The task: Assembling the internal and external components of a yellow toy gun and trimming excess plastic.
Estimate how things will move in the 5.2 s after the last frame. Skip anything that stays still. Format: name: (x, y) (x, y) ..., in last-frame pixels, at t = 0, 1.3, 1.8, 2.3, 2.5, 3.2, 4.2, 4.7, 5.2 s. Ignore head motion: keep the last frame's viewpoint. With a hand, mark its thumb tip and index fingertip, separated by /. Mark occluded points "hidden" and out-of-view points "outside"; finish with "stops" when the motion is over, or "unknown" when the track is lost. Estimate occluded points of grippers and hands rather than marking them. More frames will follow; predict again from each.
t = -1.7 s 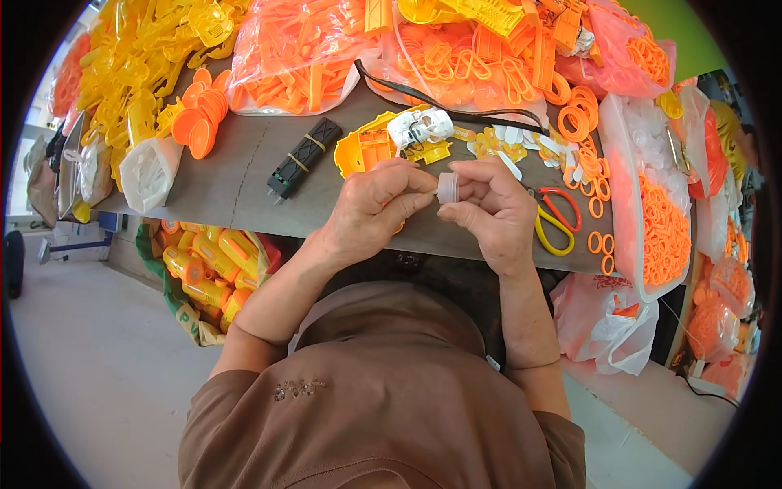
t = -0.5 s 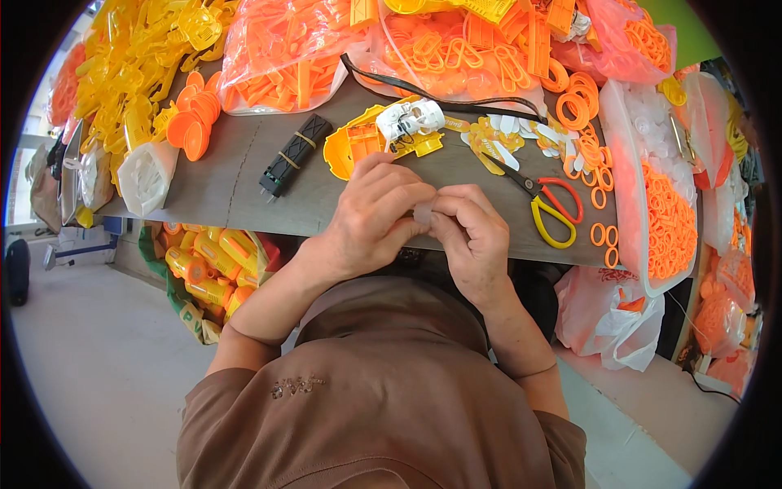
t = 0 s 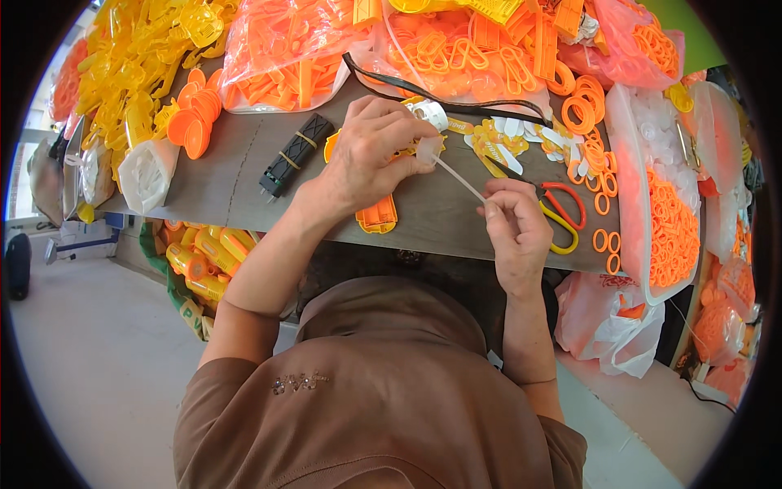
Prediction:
translucent white plastic cap: (429, 149) (419, 161) (416, 160) (420, 166) (422, 169) (439, 171) stops
thin clear tube: (461, 178) (433, 185) (434, 190) (439, 192) (442, 193) (449, 197) stops
orange ring trigger: hidden hidden hidden hidden hidden hidden hidden (423, 248) (393, 240)
left hand: (425, 164)/(433, 140) (414, 163)/(429, 147) (410, 164)/(426, 146) (404, 184)/(428, 173) (365, 183)/(371, 151) (382, 201)/(360, 131) (388, 212)/(373, 142) (419, 251)/(423, 214) (383, 230)/(381, 222)
right hand: (493, 206)/(491, 203) (450, 171)/(441, 157) (446, 180)/(430, 156) (431, 168)/(443, 150) (416, 170)/(449, 146) (460, 193)/(485, 157) (671, 219)/(671, 218) (417, 216)/(432, 156) (418, 252)/(401, 239)

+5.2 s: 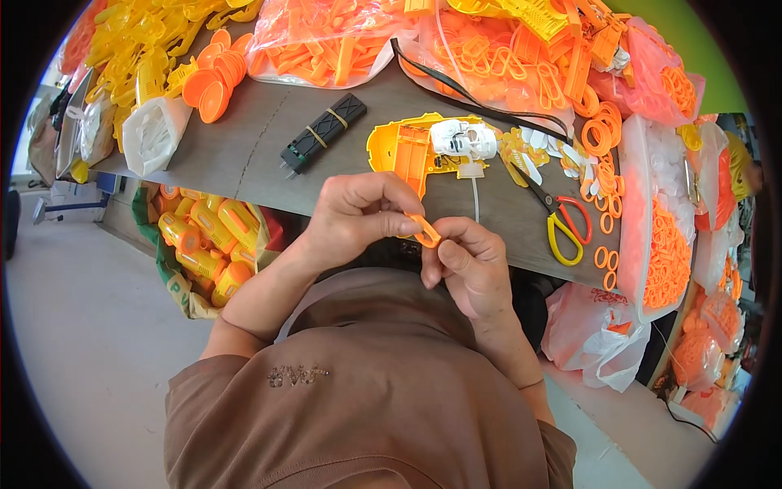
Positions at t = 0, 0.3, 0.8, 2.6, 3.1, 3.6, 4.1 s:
orange ring trigger: (425, 232) (444, 191) (434, 184) (424, 187) stops
black battery pack with rubber band: (324, 133) (324, 133) (324, 133) (398, 75) (392, 88) (382, 93) (368, 82)
left hand: (412, 222)/(412, 213) (411, 200)/(411, 158) (415, 202)/(433, 163) (422, 107)/(418, 83) (410, 132)/(407, 96) (393, 133)/(391, 100) (366, 112)/(367, 83)
right hand: (446, 248)/(427, 233) (440, 216)/(440, 205) (433, 201)/(442, 192) (398, 238)/(401, 198) (390, 243)/(396, 200) (383, 239)/(392, 198) (386, 230)/(388, 198)

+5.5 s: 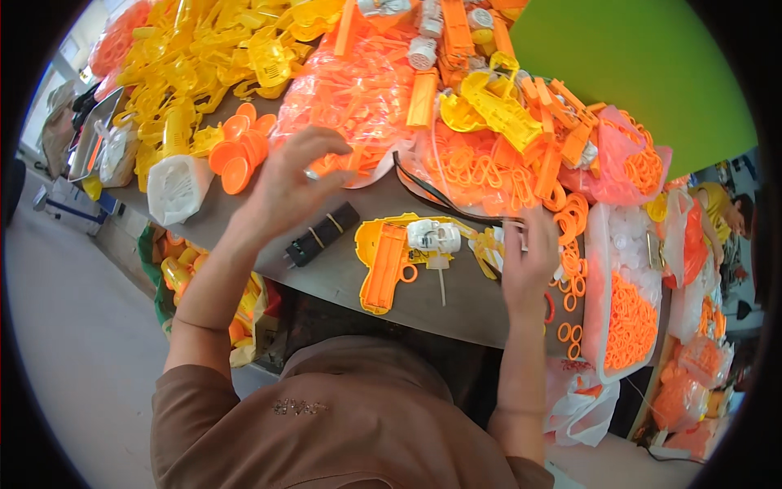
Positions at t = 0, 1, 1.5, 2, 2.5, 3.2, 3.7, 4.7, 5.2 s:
thin clear tube: (442, 287) (442, 287) (442, 287) (442, 287) (442, 287) (431, 301) (441, 314) hidden hidden
yellow gun shell half with orange and white mechanism: (397, 248) (397, 248) (397, 248) (397, 248) (397, 248) (375, 285) (387, 303) (429, 327) (407, 297)
orange ring trigger: (408, 273) (408, 273) (408, 273) (408, 273) (408, 273) (402, 282) (415, 299) hidden hidden
yellow vented gun shell half: (501, 110) (471, 242) (411, 243) (416, 250) (414, 248) (410, 249) (418, 263) (430, 310) (425, 281)
left hand: (347, 174)/(343, 151) (378, 268)/(360, 185) (395, 270)/(399, 218) (399, 272)/(410, 227) (395, 268)/(406, 224) (390, 272)/(404, 228) (397, 300)/(402, 224) (392, 327)/(410, 278) (317, 225)/(389, 223)
right hand: (509, 227)/(520, 210) (542, 231)/(514, 221) (507, 243)/(479, 239) (490, 267)/(473, 264) (485, 268)/(470, 266) (438, 271)/(449, 247) (444, 296)/(475, 244) (428, 356)/(467, 288) (404, 343)/(477, 277)

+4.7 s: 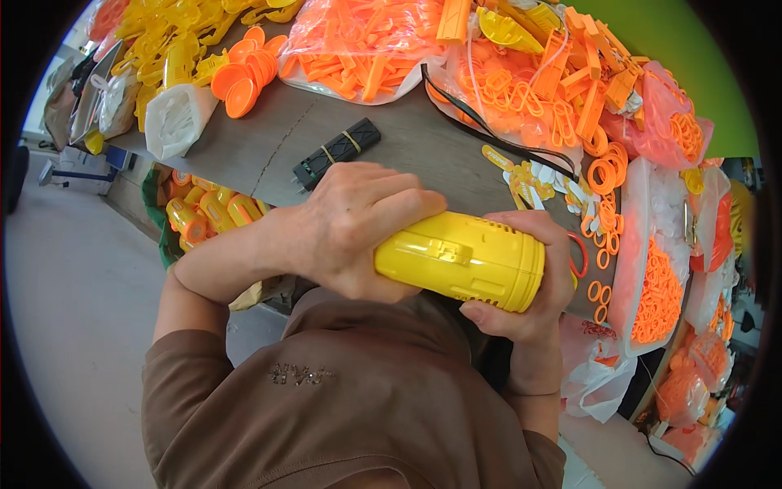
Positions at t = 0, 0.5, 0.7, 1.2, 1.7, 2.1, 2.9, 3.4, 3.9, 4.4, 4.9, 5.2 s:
thin clear tube: hidden hidden hidden hidden (436, 122) (462, 165) (443, 164) (436, 124) (438, 159) (456, 195) (470, 226) (468, 189)
yellow gun shell half with orange and white mechanism: (458, 267) (433, 223) (461, 191) (461, 177) (356, 157) (377, 173) (354, 174) (368, 176) (366, 184) (401, 241) (398, 223) (393, 207)
orange ring trigger: hidden hidden hidden hidden (407, 170) (426, 203) (409, 202) (410, 204) (409, 200) (423, 229) (434, 254) (433, 228)
yellow vented gun shell half: (461, 244) (457, 206) (475, 178) (442, 195) (336, 159) (367, 192) (335, 185) (349, 186) (351, 191) (394, 263) (389, 238) (386, 219)
left hand: (412, 264)/(438, 202) (320, 125)/(414, 134) (400, 132)/(427, 119) (445, 225)/(466, 107) (325, 181)/(374, 103) (362, 211)/(389, 130) (329, 216)/(375, 116) (318, 199)/(394, 123) (343, 204)/(376, 138) (391, 293)/(421, 236) (394, 238)/(415, 190) (390, 201)/(413, 162)
right hand: (454, 303)/(508, 220) (427, 284)/(522, 206) (464, 237)/(534, 164) (436, 255)/(492, 110) (455, 272)/(470, 186) (441, 206)/(435, 194) (447, 281)/(462, 204) (445, 308)/(464, 225) (471, 263)/(451, 216) (416, 271)/(440, 240) (485, 199)/(491, 179) (527, 151)/(534, 147)

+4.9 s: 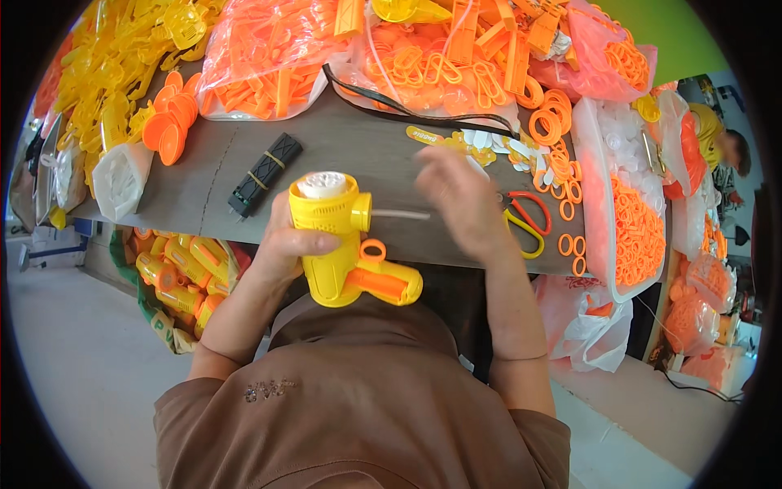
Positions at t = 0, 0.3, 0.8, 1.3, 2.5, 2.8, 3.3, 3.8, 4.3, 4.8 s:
thin clear tube: (401, 214) (389, 177) (345, 125) (343, 120) (364, 168) (389, 204) (386, 196) (385, 189) (402, 195) (428, 201)
yellow gun shell half with orange and white mechanism: (332, 227) (323, 213) (300, 185) (301, 187) (300, 210) (323, 230) (343, 239) (324, 223) (338, 224) (356, 226)
orange ring trigger: (373, 251) (366, 224) (338, 175) (343, 173) (346, 214) (364, 246) (379, 260) (365, 232) (378, 236) (400, 243)
yellow vented gun shell half: (328, 244) (320, 227) (295, 197) (298, 198) (300, 224) (322, 245) (339, 257) (320, 233) (333, 236) (354, 239)
orange dome end cap: hidden (462, 113) (460, 177) (419, 195) (405, 242) (408, 276) (416, 291) (417, 270) (427, 276) (447, 287)
small orange ring: (579, 267) (579, 267) (579, 267) (579, 267) (579, 267) (579, 267) (579, 267) (578, 266) (576, 250) (572, 231)
left hand: (329, 244)/(347, 190) (315, 209)/(338, 163) (279, 174)/(292, 134) (280, 177)/(295, 134) (302, 210)/(318, 165) (329, 242)/(338, 190) (351, 253)/(357, 205) (317, 218)/(333, 169) (330, 221)/(345, 171) (358, 222)/(378, 179)
right hand: (421, 182)/(424, 160) (460, 122)/(468, 116) (474, 186)/(467, 182) (421, 209)/(401, 197) (408, 258)/(400, 227) (398, 227)/(412, 176) (385, 233)/(380, 205) (582, 256)/(582, 257) (562, 246)/(568, 239) (576, 235)/(571, 231)

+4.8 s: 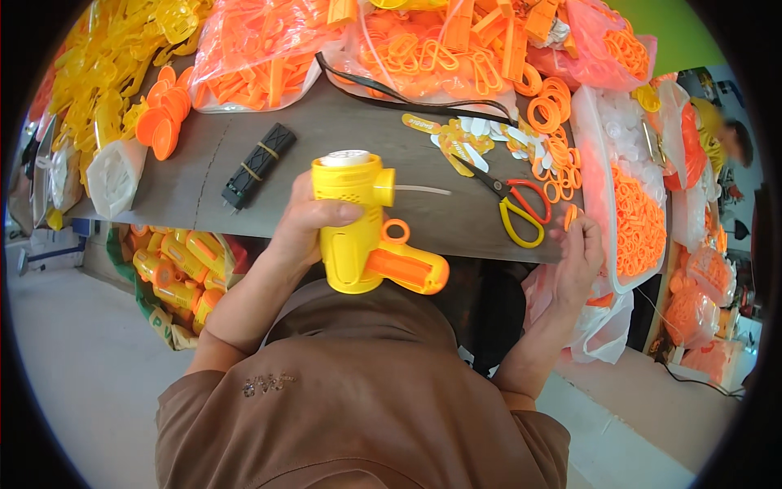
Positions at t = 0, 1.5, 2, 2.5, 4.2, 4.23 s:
yellow gun shell half with orange and white mechanism: (349, 215) (354, 219) (357, 240) (351, 274) (364, 234) (365, 234)
orange ring trigger: (395, 231) (396, 239) (397, 263) hidden (394, 271) (395, 271)
yellow vented gun shell half: (347, 229) (351, 235) (353, 256) (345, 301) (358, 242) (359, 242)
small orange ring: (571, 218) (401, 204) (405, 230) (400, 284) (401, 238) (401, 238)
large orange nozzle ring: (544, 115) (544, 115) (544, 115) (544, 115) (385, 187) (385, 188)
left hand: (351, 210)/(371, 167) (369, 229)/(374, 180) (374, 269)/(372, 196) (360, 326)/(369, 235) (371, 257)/(393, 150) (375, 257)/(394, 150)
right hand: (575, 222)/(570, 218) (405, 229)/(411, 188) (412, 242)/(429, 219) (397, 302)/(410, 291) (430, 190)/(391, 152) (429, 195)/(389, 156)

